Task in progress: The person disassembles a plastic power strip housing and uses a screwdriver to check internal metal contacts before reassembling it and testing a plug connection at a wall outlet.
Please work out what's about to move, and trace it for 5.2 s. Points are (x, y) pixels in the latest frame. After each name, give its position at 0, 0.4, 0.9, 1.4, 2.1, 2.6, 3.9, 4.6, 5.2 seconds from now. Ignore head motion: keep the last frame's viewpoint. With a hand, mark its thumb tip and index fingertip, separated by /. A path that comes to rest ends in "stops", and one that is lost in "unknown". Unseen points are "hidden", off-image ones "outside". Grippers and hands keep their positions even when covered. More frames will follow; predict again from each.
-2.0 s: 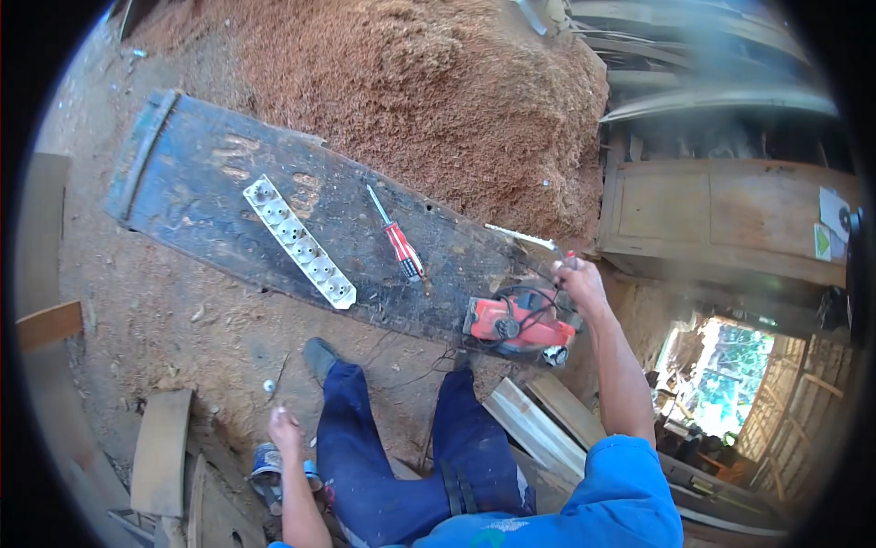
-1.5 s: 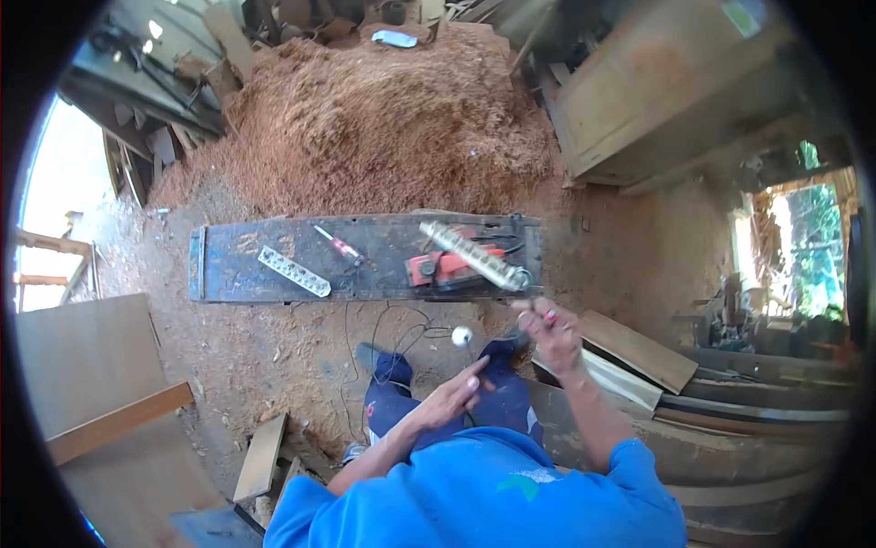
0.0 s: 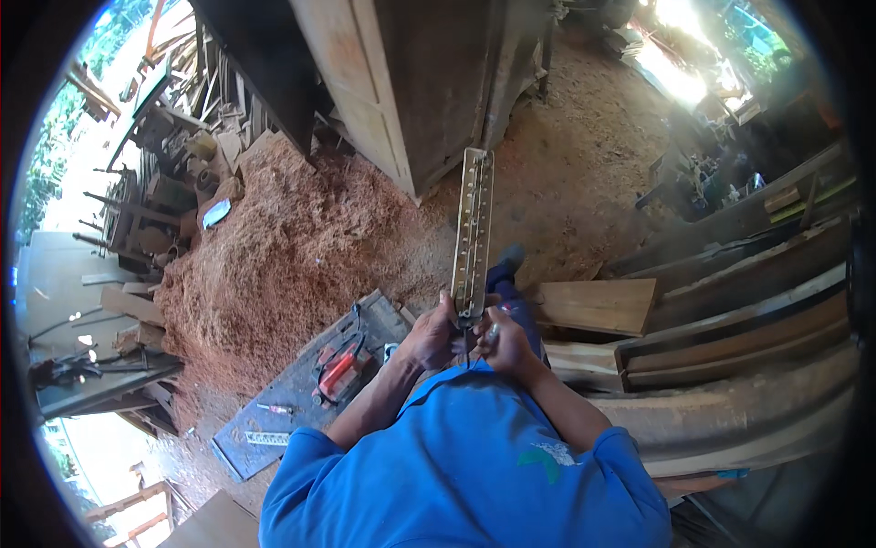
opened power strip base with metal contacts: (472, 236) (535, 140) (549, 43) (493, 18) (540, 35) (554, 37) (579, 15) outside outside
clear and red tester screwdriver: hidden (547, 164) (606, 92) (564, 48) (571, 37) (587, 42) outside outside outside
white plug on a black cord: (491, 333) (539, 182) (594, 93) (559, 52) (573, 44) (592, 50) outside stops
left hand: (439, 287)/(488, 300) (517, 165)/(544, 194) (560, 68)/(566, 79) (545, 40)/(535, 41) (565, 45)/(548, 40) (580, 48)/(558, 45) (598, 29)/(579, 22) (589, 13)/(567, 7) outside
right hand: (491, 313)/(471, 323) (538, 162)/(531, 167) (603, 89)/(589, 88) (562, 54)/(551, 52) (585, 47)/(567, 51) (603, 49)/(582, 55) outside outside outside

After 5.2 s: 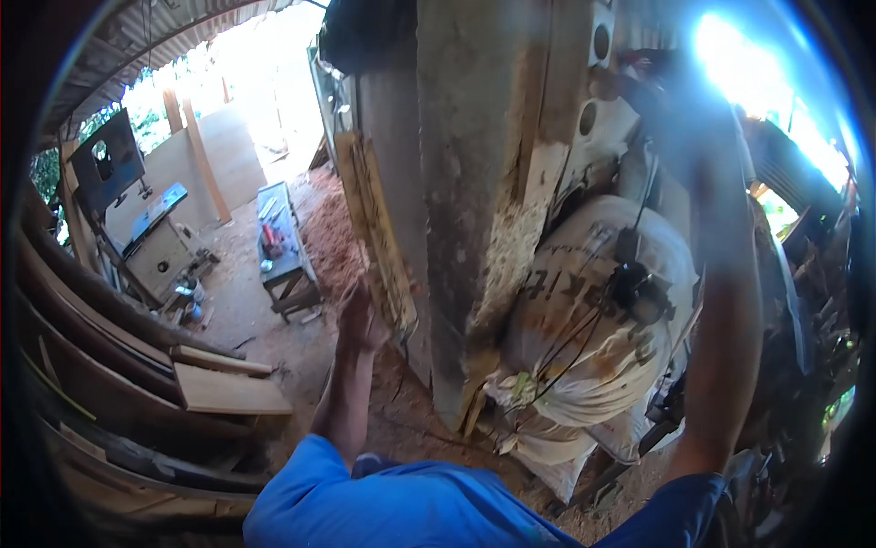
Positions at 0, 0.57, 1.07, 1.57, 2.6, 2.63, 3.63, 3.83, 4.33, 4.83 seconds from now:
opened power strip base with metal contacts: (376, 233) (369, 276) (380, 297) (384, 304) (335, 373) (335, 372) (349, 351) (345, 349) (324, 352) (342, 333)
clear and red tester screwdriver: (635, 60) (509, 276) (450, 294) (456, 306) (389, 367) (389, 368) (404, 359) (404, 361) (539, 327) hidden
left hand: (346, 280)/(381, 257) (346, 327)/(387, 302) (359, 346)/(401, 326) (364, 349)/(404, 332) (331, 411)/(350, 399) (331, 411)/(351, 399) (354, 387)/(369, 371) (356, 388)/(367, 373) (331, 383)/(346, 369) (339, 371)/(351, 353)
right hand: (636, 79)/(636, 70) (517, 272)/(580, 202) (461, 284)/(497, 231) (465, 305)/(498, 251) (396, 361)/(405, 330) (395, 361)/(405, 330) (411, 358)/(430, 318) (412, 359)/(432, 319) (538, 317)/(532, 317) (597, 100)/(619, 82)

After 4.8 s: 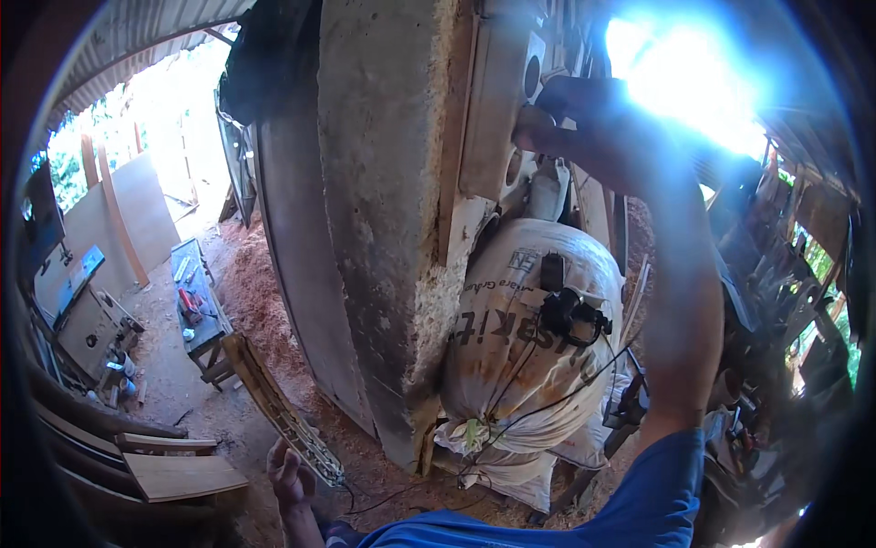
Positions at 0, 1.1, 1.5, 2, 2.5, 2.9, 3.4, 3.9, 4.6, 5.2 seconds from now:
opened power strip base with metal contacts: (281, 411) (296, 389) (282, 397) (274, 397) (276, 386) (258, 372) (288, 383) (333, 426) (327, 424) (312, 425)
clear and red tester screwdriver: hidden (677, 191) (629, 176) (619, 158) (573, 160) (554, 112) (649, 383) (403, 415) (381, 420) (374, 431)
white plug on a black cord: (539, 121) (643, 162) (606, 137) (577, 135) (543, 126) (529, 124) hidden hidden hidden hidden
left hand: (287, 452)/(294, 429) (294, 428)/(303, 412) (286, 436)/(293, 417) (283, 435)/(287, 417) (279, 421)/(286, 406) (264, 405)/(271, 388) (294, 426)/(308, 404) (321, 463)/(353, 438) (317, 467)/(347, 443) (309, 473)/(335, 452)
right hand: (531, 140)/(553, 117) (646, 179)/(640, 154) (615, 151)/(611, 142) (582, 148)/(590, 129) (540, 149)/(556, 115) (550, 139)/(554, 122) (644, 380)/(654, 330) (419, 390)/(419, 366) (399, 399)/(405, 373) (395, 416)/(401, 388)

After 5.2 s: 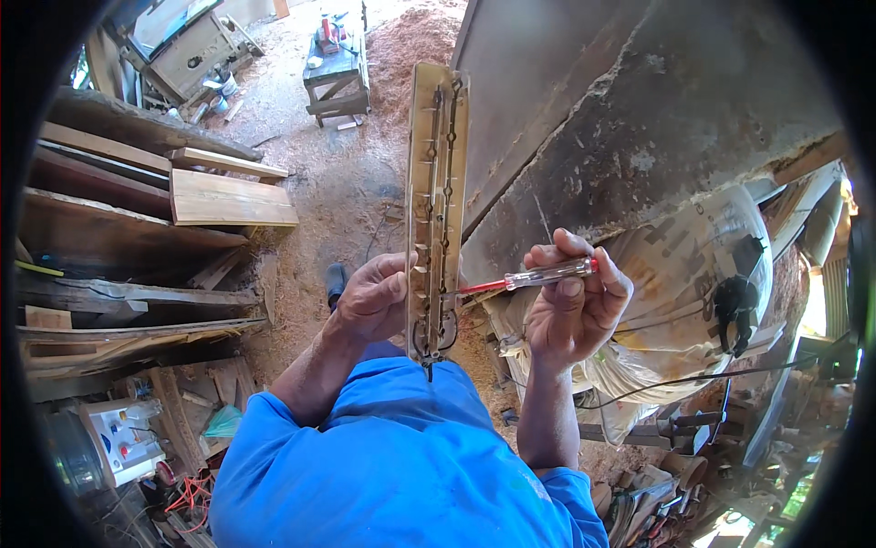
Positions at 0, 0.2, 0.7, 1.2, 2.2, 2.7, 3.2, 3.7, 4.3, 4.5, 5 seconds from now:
opened power strip base with metal contacts: (437, 212) (433, 213) (411, 211) (409, 212) (398, 221) (401, 214) (401, 214) (404, 215) (400, 214) (401, 209) (409, 202)
clear and red tester screwdriver: (527, 278) (520, 283) (494, 276) (490, 271) (494, 279) (485, 271) (501, 276) (505, 277) (505, 282) (510, 288) (512, 281)
left hand: (391, 275)/(439, 262) (383, 285)/(434, 270) (363, 283)/(422, 267) (355, 286)/(413, 266) (364, 294)/(411, 265) (370, 284)/(415, 259) (371, 287)/(416, 255) (374, 287)/(419, 255) (375, 303)/(419, 269) (373, 315)/(417, 274) (380, 303)/(426, 267)
right hand: (568, 278)/(605, 252) (561, 282)/(598, 255) (541, 270)/(575, 249) (537, 263)/(570, 236) (545, 273)/(576, 249) (530, 270)/(571, 251) (551, 277)/(592, 258) (554, 279)/(593, 261) (556, 288)/(593, 262) (560, 295)/(599, 265) (563, 279)/(603, 261)

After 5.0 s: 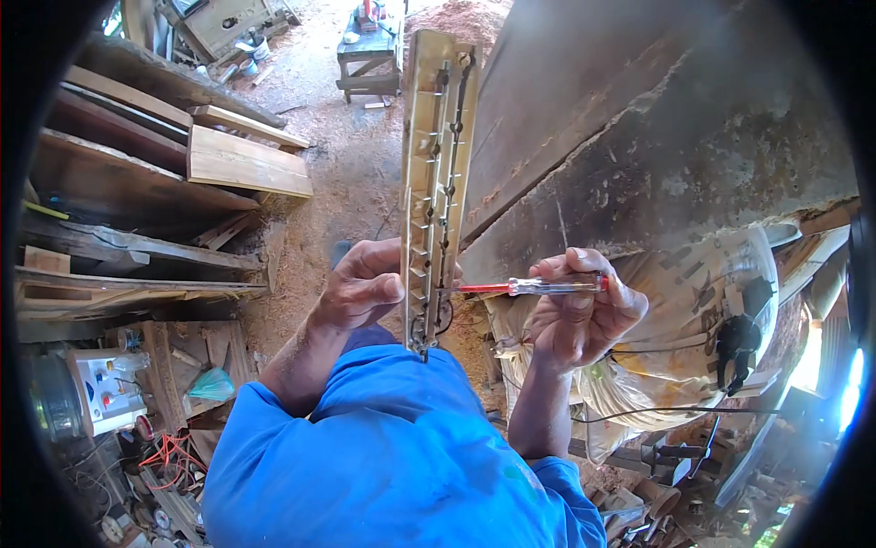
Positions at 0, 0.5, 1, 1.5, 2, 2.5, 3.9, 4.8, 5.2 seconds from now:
opened power strip base with metal contacts: (437, 189) (470, 203) (484, 208) (473, 208) (475, 211) (462, 215) (453, 224) (437, 222) (451, 218)
clear and red tester screwdriver: (530, 286) (550, 309) (568, 316) (556, 318) (556, 311) (548, 309) (548, 299) (527, 328) (537, 334)
left hand: (391, 288)/(443, 258) (424, 299)/(459, 274) (436, 298)/(473, 278) (421, 295)/(462, 277) (420, 292)/(469, 274) (412, 292)/(465, 269) (404, 271)/(459, 259) (392, 266)/(451, 248) (405, 267)/(463, 249)
right hand: (581, 293)/(625, 281) (593, 321)/(632, 310) (605, 331)/(646, 325) (596, 334)/(639, 331) (581, 328)/(641, 311) (574, 324)/(636, 303) (574, 312)/(640, 295) (550, 340)/(612, 316) (557, 347)/(618, 332)

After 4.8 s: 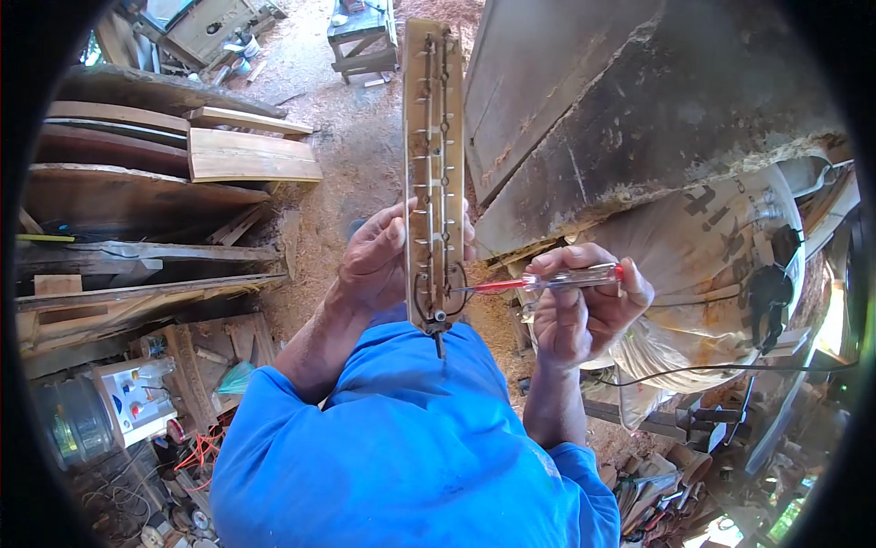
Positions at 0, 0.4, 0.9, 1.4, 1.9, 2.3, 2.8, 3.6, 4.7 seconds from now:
opened power strip base with metal contacts: (435, 175) (449, 169) (410, 153) (364, 144) (384, 153) (401, 162) (405, 162) (392, 154) (398, 158)
clear and red tester screwdriver: (545, 281) (556, 287) (574, 296) (496, 312) (620, 283) (573, 246) (562, 247) (556, 274) (556, 259)
left hand: (389, 225)/(455, 203) (401, 223)/(468, 203) (390, 197)/(441, 157) (381, 215)/(405, 139) (377, 213)/(417, 149) (395, 218)/(438, 163) (397, 222)/(444, 169) (389, 229)/(436, 171) (380, 223)/(429, 169)
right hand: (572, 293)/(638, 260) (580, 300)/(647, 279) (564, 316)/(604, 262) (475, 302)/(486, 299) (665, 298)/(645, 255) (628, 236)/(650, 184) (607, 244)/(642, 190) (569, 288)/(650, 231) (549, 260)/(648, 207)

